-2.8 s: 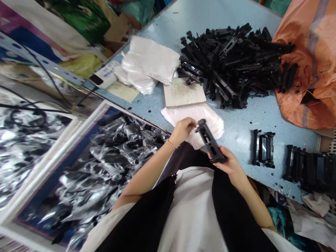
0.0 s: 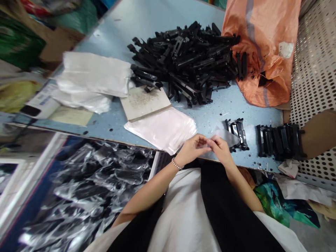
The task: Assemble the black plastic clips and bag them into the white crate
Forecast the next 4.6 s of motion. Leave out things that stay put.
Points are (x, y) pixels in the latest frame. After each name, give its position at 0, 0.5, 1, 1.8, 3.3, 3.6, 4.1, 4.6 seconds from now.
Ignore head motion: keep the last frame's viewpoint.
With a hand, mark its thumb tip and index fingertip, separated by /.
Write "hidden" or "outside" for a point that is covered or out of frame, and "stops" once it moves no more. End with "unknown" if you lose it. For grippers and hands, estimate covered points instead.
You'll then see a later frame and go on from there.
clear plastic bag: (223, 137) (213, 143) (211, 142) (204, 134) (188, 127) (100, 162) hidden hidden
black plastic clip pair: (232, 135) (232, 135) (232, 135) (232, 135) (198, 126) (115, 160) hidden hidden
left hand: (210, 148)/(207, 143) (201, 142)/(196, 141) (202, 141)/(194, 142) (185, 134)/(192, 130) (203, 157)/(214, 150) (128, 172)/(135, 165) (148, 146)/(146, 144) (154, 160)/(153, 164)
right hand: (207, 140)/(208, 145) (206, 140)/(210, 146) (205, 141)/(207, 144) (222, 137)/(223, 137) (205, 152)/(207, 141) (202, 150)/(200, 147) (210, 149)/(209, 146) (245, 136)/(250, 132)

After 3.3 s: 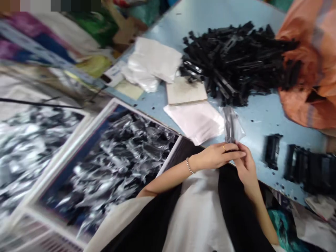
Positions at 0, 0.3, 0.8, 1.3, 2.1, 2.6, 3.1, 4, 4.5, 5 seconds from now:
clear plastic bag: (232, 126) (149, 133) hidden hidden hidden hidden hidden hidden hidden hidden
black plastic clip pair: (229, 127) (149, 136) hidden hidden hidden hidden hidden hidden hidden hidden
black plastic clip pair: (272, 150) (272, 150) (272, 150) (272, 150) (262, 139) (203, 132) (187, 116) hidden hidden hidden
clear plastic bag: hidden hidden hidden hidden (200, 126) (196, 123) (189, 115) hidden hidden hidden
left hand: (229, 159)/(242, 155) (158, 149)/(165, 145) (173, 132)/(172, 129) (180, 146)/(177, 149) (197, 125)/(195, 126) (186, 118)/(194, 114) (197, 139)/(205, 130) unknown
right hand: (233, 155)/(235, 144) (229, 151)/(226, 148) (235, 153)/(233, 150) (273, 152)/(280, 149) (257, 149)/(268, 142) (210, 136)/(203, 139) (201, 138)/(200, 131) (197, 132)/(194, 122) (193, 122)/(187, 116) (189, 124)/(189, 114)

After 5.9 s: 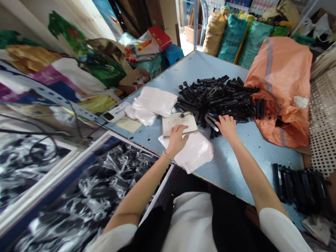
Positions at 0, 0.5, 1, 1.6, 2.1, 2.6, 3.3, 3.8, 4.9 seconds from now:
black plastic clip pair: (213, 122) (215, 128) (242, 155) (254, 178) (271, 182) stops
black plastic clip pair: hidden hidden hidden (231, 127) (241, 135) (241, 156) (235, 173) (250, 179) (250, 179)
black plastic clip pair: hidden hidden hidden hidden hidden (236, 133) (233, 132) (237, 152) (240, 174)
left hand: (187, 135)/(189, 129) (221, 123)/(216, 124) (237, 153)/(232, 147) (246, 170)/(246, 168) (231, 136)/(223, 130) (245, 162)/(238, 146) (232, 168)/(234, 161) (239, 150)/(234, 144) (215, 140)/(215, 138)
right hand: (217, 122)/(219, 118) (219, 137)/(215, 134) (242, 153)/(235, 159) (229, 129)/(232, 126) (245, 146)/(242, 147) (250, 150)/(245, 155) (230, 130)/(232, 136) (240, 148)/(240, 149) (218, 143)/(220, 146)

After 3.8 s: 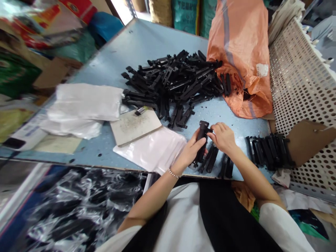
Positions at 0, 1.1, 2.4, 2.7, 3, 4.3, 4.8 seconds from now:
black plastic clip pair: (202, 140) (211, 160) stops
black plastic clip pair: hidden (188, 127) (200, 156) (201, 147) stops
black plastic clip pair: hidden hidden (201, 100) (198, 119) (207, 142) (185, 169) (190, 143)
left hand: (205, 137)/(204, 130) (182, 130)/(184, 128) (199, 148)/(199, 138) (189, 127)/(195, 129) (212, 146)/(210, 140) (189, 155)/(196, 167) (163, 154)/(165, 156)
right hand: (207, 134)/(210, 133) (188, 133)/(191, 135) (192, 108)/(192, 104) (197, 129)/(195, 125) (212, 140)/(212, 137) (212, 159)/(209, 144) (189, 159)/(190, 154)

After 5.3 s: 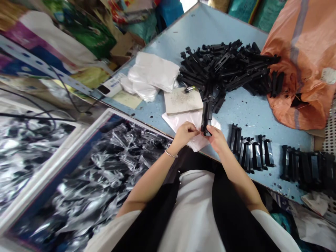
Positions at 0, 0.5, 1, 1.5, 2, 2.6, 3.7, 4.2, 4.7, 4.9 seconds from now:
black plastic clip pair: (235, 140) (235, 140) (235, 140) (235, 140) (235, 140) (235, 140) (212, 138) (205, 127) (133, 147) (92, 159)
black plastic clip pair: (207, 117) (222, 128) (203, 129) (138, 141) (136, 164) hidden hidden hidden hidden hidden
clear plastic bag: (198, 138) (201, 130) (201, 128) (136, 140) (135, 162) hidden hidden hidden hidden hidden
clear plastic bag: hidden hidden hidden hidden hidden hidden (194, 129) (203, 123) (129, 147) (90, 157)
left hand: (199, 131)/(196, 134) (190, 129)/(197, 121) (200, 151)/(213, 139) (147, 152)/(150, 148) (141, 168)/(138, 167) (185, 137)/(188, 135) (190, 125)/(184, 124) (195, 143)/(208, 133) (149, 152)/(151, 145) (101, 152)/(97, 152)
right hand: (207, 126)/(204, 129) (225, 135)/(214, 140) (208, 137)/(203, 143) (203, 151)/(201, 147) (204, 150)/(202, 148) (233, 139)/(235, 132) (216, 139)/(211, 143) (210, 133)/(204, 137) (203, 149)/(199, 143) (203, 149)/(201, 145)

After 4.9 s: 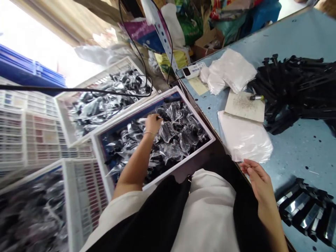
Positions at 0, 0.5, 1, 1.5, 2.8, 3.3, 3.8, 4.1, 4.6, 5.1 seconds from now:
black plastic clip pair: (313, 217) (313, 217) (313, 217) (313, 217) (313, 217) (309, 209) (305, 203) (292, 193) (285, 187) (250, 155)
black plastic clip pair: (293, 202) (289, 192) (287, 188) (261, 171) (229, 142) (171, 151) hidden hidden hidden hidden
clear plastic bag: hidden hidden (245, 146) (246, 149) (231, 140) (171, 149) hidden hidden hidden hidden
left hand: (163, 118)/(161, 117) (183, 117)/(182, 114) (240, 150)/(240, 150) (244, 146)/(240, 141) (226, 168)/(232, 162) (174, 160)/(172, 158) (185, 154)/(183, 152) (242, 155)/(244, 150) (244, 138)/(241, 139) (237, 132)/(242, 134)
right hand: (247, 166)/(245, 161) (274, 179)/(281, 173) (275, 192)/(287, 183) (272, 188)/(259, 181) (245, 182)/(242, 168) (248, 170)/(248, 167) (287, 197)/(290, 191) (279, 197)/(294, 191) (286, 195)/(283, 185) (260, 159)/(247, 159)

